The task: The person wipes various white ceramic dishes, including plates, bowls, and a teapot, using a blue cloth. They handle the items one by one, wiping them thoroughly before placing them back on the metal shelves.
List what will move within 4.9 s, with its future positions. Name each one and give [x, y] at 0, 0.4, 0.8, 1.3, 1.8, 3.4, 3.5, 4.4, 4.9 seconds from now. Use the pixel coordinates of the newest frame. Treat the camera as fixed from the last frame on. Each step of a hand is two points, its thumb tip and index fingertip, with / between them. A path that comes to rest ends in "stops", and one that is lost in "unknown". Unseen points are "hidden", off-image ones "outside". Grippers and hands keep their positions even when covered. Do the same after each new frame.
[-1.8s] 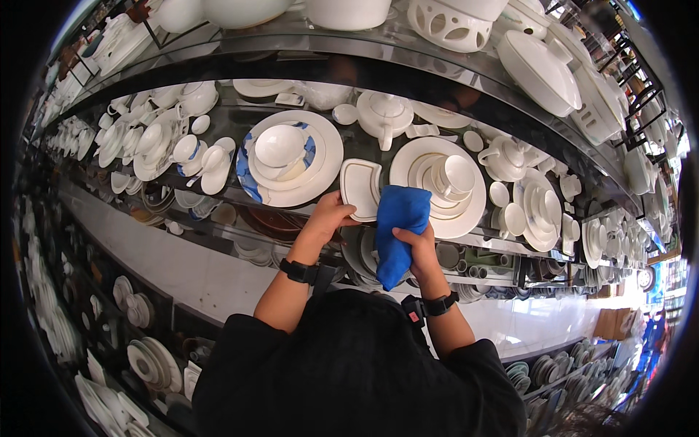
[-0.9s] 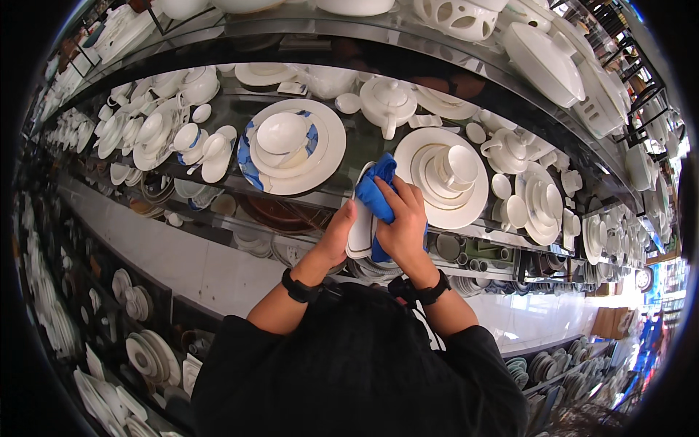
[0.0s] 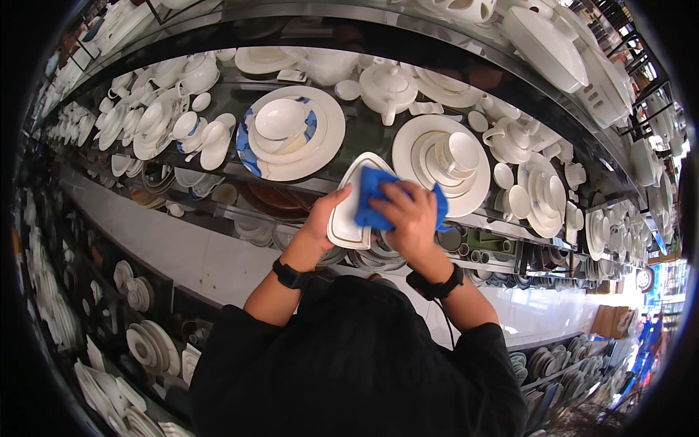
blue cloth: [384, 199] [408, 217] [387, 215] [408, 228] [389, 246] [386, 192] [386, 196] [386, 218] [388, 223]
white crescent dish with gold trim: [352, 203] [355, 199] [351, 190] [363, 216] [362, 201] [352, 214] [349, 210] [357, 167] [369, 172]
left hand: [346, 183]/[373, 187] [351, 205]/[358, 190] [349, 200]/[353, 187] [355, 222]/[357, 203] [348, 208]/[345, 189] [346, 227]/[362, 199] [344, 222]/[361, 194] [358, 170]/[351, 156] [355, 196]/[358, 185]
right hand: [387, 221]/[376, 204] [411, 227]/[412, 202] [396, 232]/[388, 205] [397, 225]/[401, 197] [367, 236]/[374, 224] [386, 206]/[387, 177] [386, 209]/[387, 180] [368, 218]/[387, 194] [394, 198]/[394, 190]

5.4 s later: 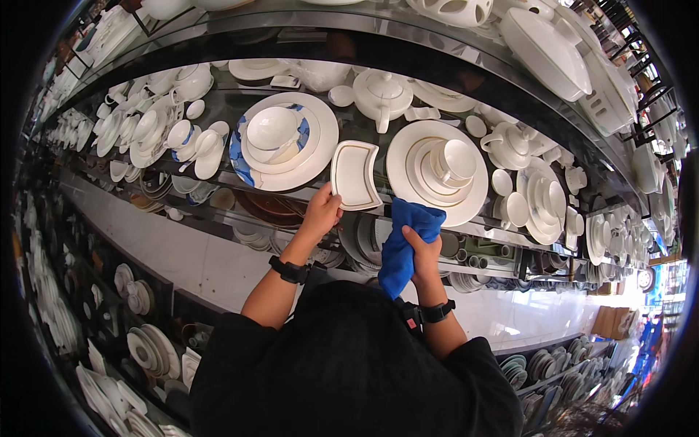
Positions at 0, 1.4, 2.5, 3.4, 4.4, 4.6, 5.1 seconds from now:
blue cloth: [406, 240] [479, 205] [405, 196] [369, 228] [270, 223] [255, 224] [261, 184]
white teacup with gold rim: hidden [456, 160] [363, 158] stops
white bowl with blue pattern: [272, 128] [272, 128] [272, 128] [277, 127] [238, 174] [231, 176] [235, 209]
left hand: [340, 196]/[347, 189] [445, 184]/[437, 135] [369, 182]/[330, 144] [289, 156]/[261, 107] [258, 207]/[249, 149] [244, 190]/[247, 149] [233, 170]/[262, 175]
right hand: [404, 228]/[409, 216] [486, 191]/[477, 177] [405, 174]/[394, 160] [370, 231]/[380, 200] [264, 188]/[271, 165] [250, 216]/[246, 188] [251, 215]/[233, 202]

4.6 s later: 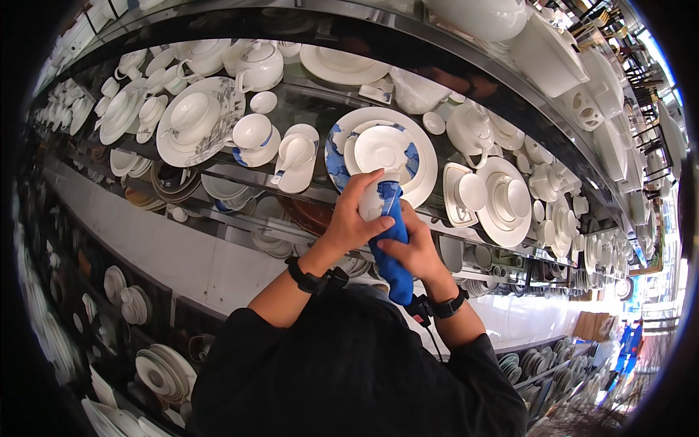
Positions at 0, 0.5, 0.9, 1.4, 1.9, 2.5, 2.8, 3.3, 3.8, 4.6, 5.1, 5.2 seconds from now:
blue cloth: [392, 253] [405, 213] [369, 252] [362, 218] [368, 218] [384, 218] [390, 210] [386, 208] [441, 244] [497, 225] [499, 228] [506, 233]
white bowl with blue pattern: [379, 203] [357, 235] [351, 209] [343, 233] [353, 241] [364, 221] [365, 219] [363, 222] [413, 212] [463, 183] stops
left hand: [392, 220]/[382, 172] [354, 191]/[376, 198] [353, 218]/[352, 183] [360, 263]/[341, 185] [359, 267]/[339, 189] [349, 238]/[356, 204] [350, 226]/[357, 198] [356, 218]/[362, 201] [405, 201]/[403, 188] [459, 162]/[457, 156] [458, 166]/[453, 160] [458, 167]/[451, 159]
right hand: [383, 244]/[378, 214] [385, 243]/[366, 230] [381, 260]/[359, 234] [377, 250]/[365, 210] [370, 227]/[371, 204] [381, 218]/[388, 195] [389, 217]/[395, 189] [389, 218]/[397, 191] [430, 245]/[447, 216] [507, 225]/[491, 206] [509, 230]/[501, 208] [514, 241]/[507, 214]

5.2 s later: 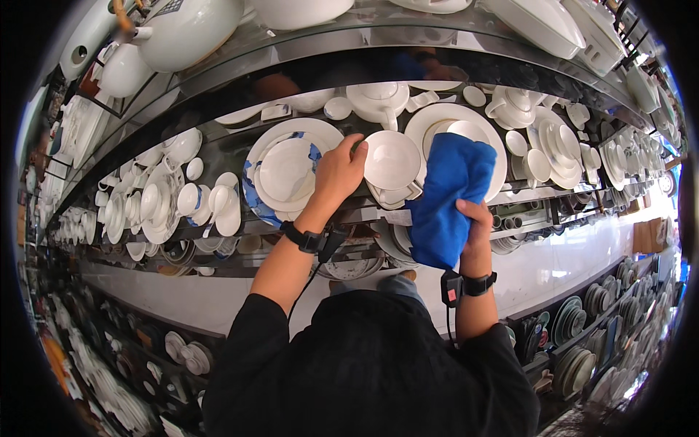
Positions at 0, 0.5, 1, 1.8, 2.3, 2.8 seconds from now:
blue cloth: [450, 197] [320, 233] [276, 245] [319, 194] [322, 203] [291, 202]
white saucer with blue pattern: [288, 169] [288, 169] [288, 169] [295, 168] [280, 193] [290, 225]
left hand: [362, 146]/[359, 140] [324, 254]/[317, 208] [281, 262]/[274, 230] [279, 183]/[270, 175] [277, 228]/[278, 191] [293, 251]/[284, 201]
right hand: [459, 204]/[450, 170] [342, 274]/[325, 221] [280, 274]/[294, 217] [315, 176]/[322, 175] [315, 193]/[326, 176] [301, 218]/[286, 189]

